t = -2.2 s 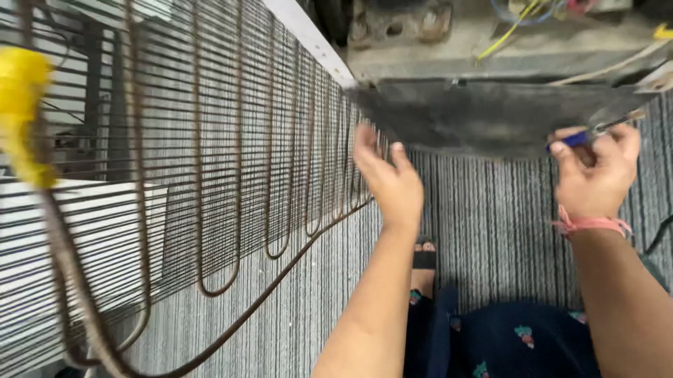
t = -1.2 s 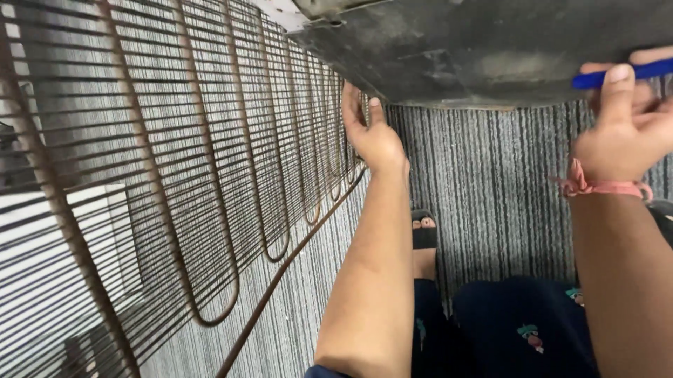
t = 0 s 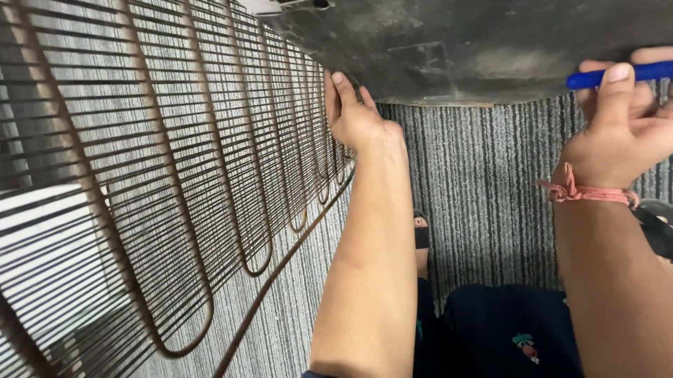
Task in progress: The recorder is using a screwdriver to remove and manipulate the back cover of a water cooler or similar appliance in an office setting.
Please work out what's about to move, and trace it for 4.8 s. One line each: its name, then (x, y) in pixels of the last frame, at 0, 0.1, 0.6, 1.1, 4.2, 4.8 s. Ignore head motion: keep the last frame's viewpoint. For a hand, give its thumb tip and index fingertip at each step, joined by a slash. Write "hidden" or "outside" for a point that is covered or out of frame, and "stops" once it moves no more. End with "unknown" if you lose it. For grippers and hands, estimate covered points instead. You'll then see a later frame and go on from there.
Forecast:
blue-handled screwdriver: (644, 71) (642, 75) (640, 76) (638, 75) (641, 105) (621, 94)
left hand: (337, 76)/(331, 70) (337, 75)/(332, 70) (327, 76)/(326, 71) (343, 73)/(308, 61) (356, 83)/(318, 53) (356, 81)/(302, 53)
right hand: (618, 84)/(635, 69) (616, 84)/(633, 69) (603, 87)/(619, 71) (609, 66)/(635, 55) outside/(650, 115) (652, 93)/(628, 91)

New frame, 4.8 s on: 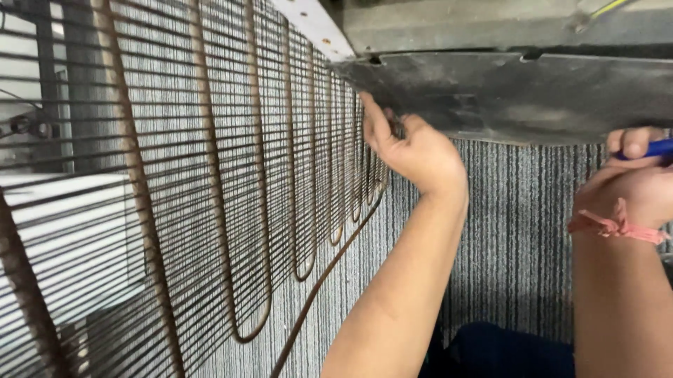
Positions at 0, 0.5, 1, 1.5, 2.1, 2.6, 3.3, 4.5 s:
blue-handled screwdriver: (657, 148) (643, 181) (455, 151) (395, 164) (364, 154) (363, 153) (420, 166) (535, 268)
small metal screw: hidden hidden (399, 93) (368, 109) (352, 95) (351, 93) hidden hidden
left hand: (410, 119)/(363, 90) (424, 101)/(362, 91) (437, 95)/(373, 94) (430, 96)/(371, 95) (424, 100)/(369, 101) (411, 101)/(362, 103) (419, 90)/(364, 94) (418, 102)/(353, 99)
right hand: outside/(664, 146) outside/(664, 169) (458, 175)/(458, 143) (397, 199)/(391, 182) (361, 185)/(375, 134) (364, 188)/(381, 129) (422, 190)/(418, 167) (534, 278)/(543, 268)

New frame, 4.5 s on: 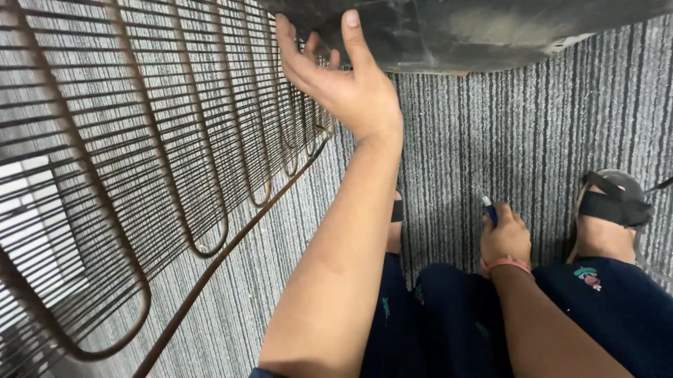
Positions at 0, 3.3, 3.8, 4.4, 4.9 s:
blue-handled screwdriver: (489, 208) hidden hidden (486, 168) (488, 173)

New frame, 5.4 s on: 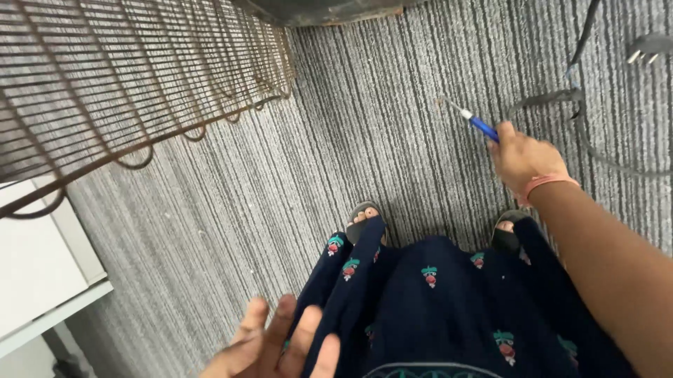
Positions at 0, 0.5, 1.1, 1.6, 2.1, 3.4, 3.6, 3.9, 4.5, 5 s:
blue-handled screwdriver: (475, 121) (475, 122) (474, 123) (472, 124) (474, 118) (469, 116) (468, 122) stops
left hand: (266, 323)/(272, 294) (271, 323)/(275, 298) (261, 326)/(268, 294) (260, 327)/(265, 288) (273, 313)/(279, 285) (279, 306)/(292, 277) (279, 304)/(289, 277) (275, 309)/(288, 278) stops
right hand: (493, 142)/(506, 143) (490, 139)/(503, 142) (490, 139)/(503, 143) (490, 140)/(501, 144) (492, 139)/(504, 138) (482, 135)/(493, 133) stops

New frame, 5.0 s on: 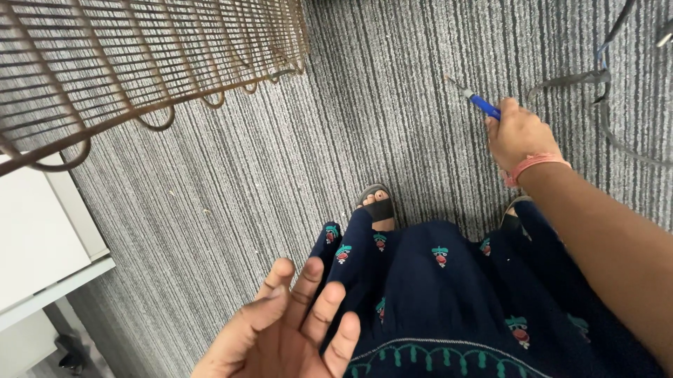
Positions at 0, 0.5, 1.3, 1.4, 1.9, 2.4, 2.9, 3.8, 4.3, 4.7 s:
blue-handled screwdriver: (476, 100) (477, 123) (423, 105) (428, 100) (452, 133) (409, 243) (332, 278) (321, 317) (316, 330) (308, 316)
small metal screw: (448, 78) (448, 102) hidden hidden hidden (348, 126) (255, 192) (221, 196) (211, 209) (199, 208)
left hand: (279, 299)/(291, 266) (302, 266)/(313, 240) (279, 289)/(299, 262) (293, 295)/(308, 269) (351, 212)/(357, 206) (347, 278)/(364, 267) (238, 184)/(271, 165) (226, 167)/(258, 150) (218, 174)/(247, 155) (200, 179)/(241, 158)
right hand: (492, 116)/(505, 116) (484, 119)/(493, 117) (456, 90)/(448, 85) (455, 102)/(451, 100) (369, 211)/(400, 212) (368, 306)/(409, 320) (356, 338)/(391, 319) outside/(383, 354) outside/(386, 362) outside/(384, 356)

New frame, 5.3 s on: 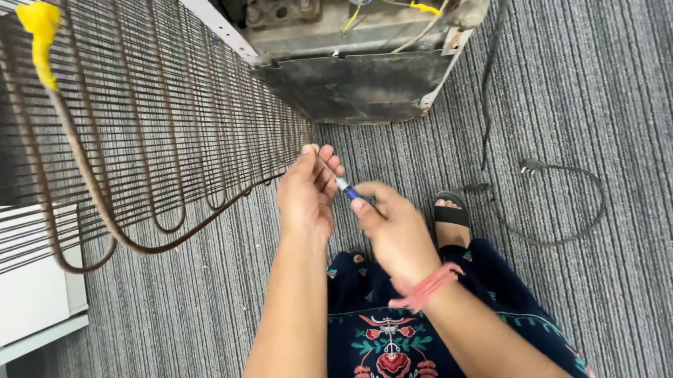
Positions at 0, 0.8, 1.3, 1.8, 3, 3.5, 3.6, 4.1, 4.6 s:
blue-handled screwdriver: (349, 190) (342, 193) (344, 190) (335, 189) (337, 190) (338, 186) (341, 186) (352, 180) (347, 177)
small metal screw: (317, 153) (314, 160) (313, 157) (302, 154) (298, 149) (307, 150) (303, 146) (311, 135) (313, 144)
left hand: (307, 148)/(321, 148) (302, 150)/(315, 147) (304, 148)/(317, 145) (296, 145)/(313, 135) (292, 146)/(313, 138) (299, 146)/(321, 139) (296, 146)/(324, 136) (286, 143)/(286, 137) (270, 158)/(267, 135)
right hand: (362, 197)/(359, 192) (347, 203)/(338, 199) (353, 197)/(333, 199) (340, 201)/(331, 196) (338, 203)/(334, 193) (340, 197)/(334, 187) (341, 196)/(336, 184) (352, 188)/(350, 177) (349, 189)/(351, 181)

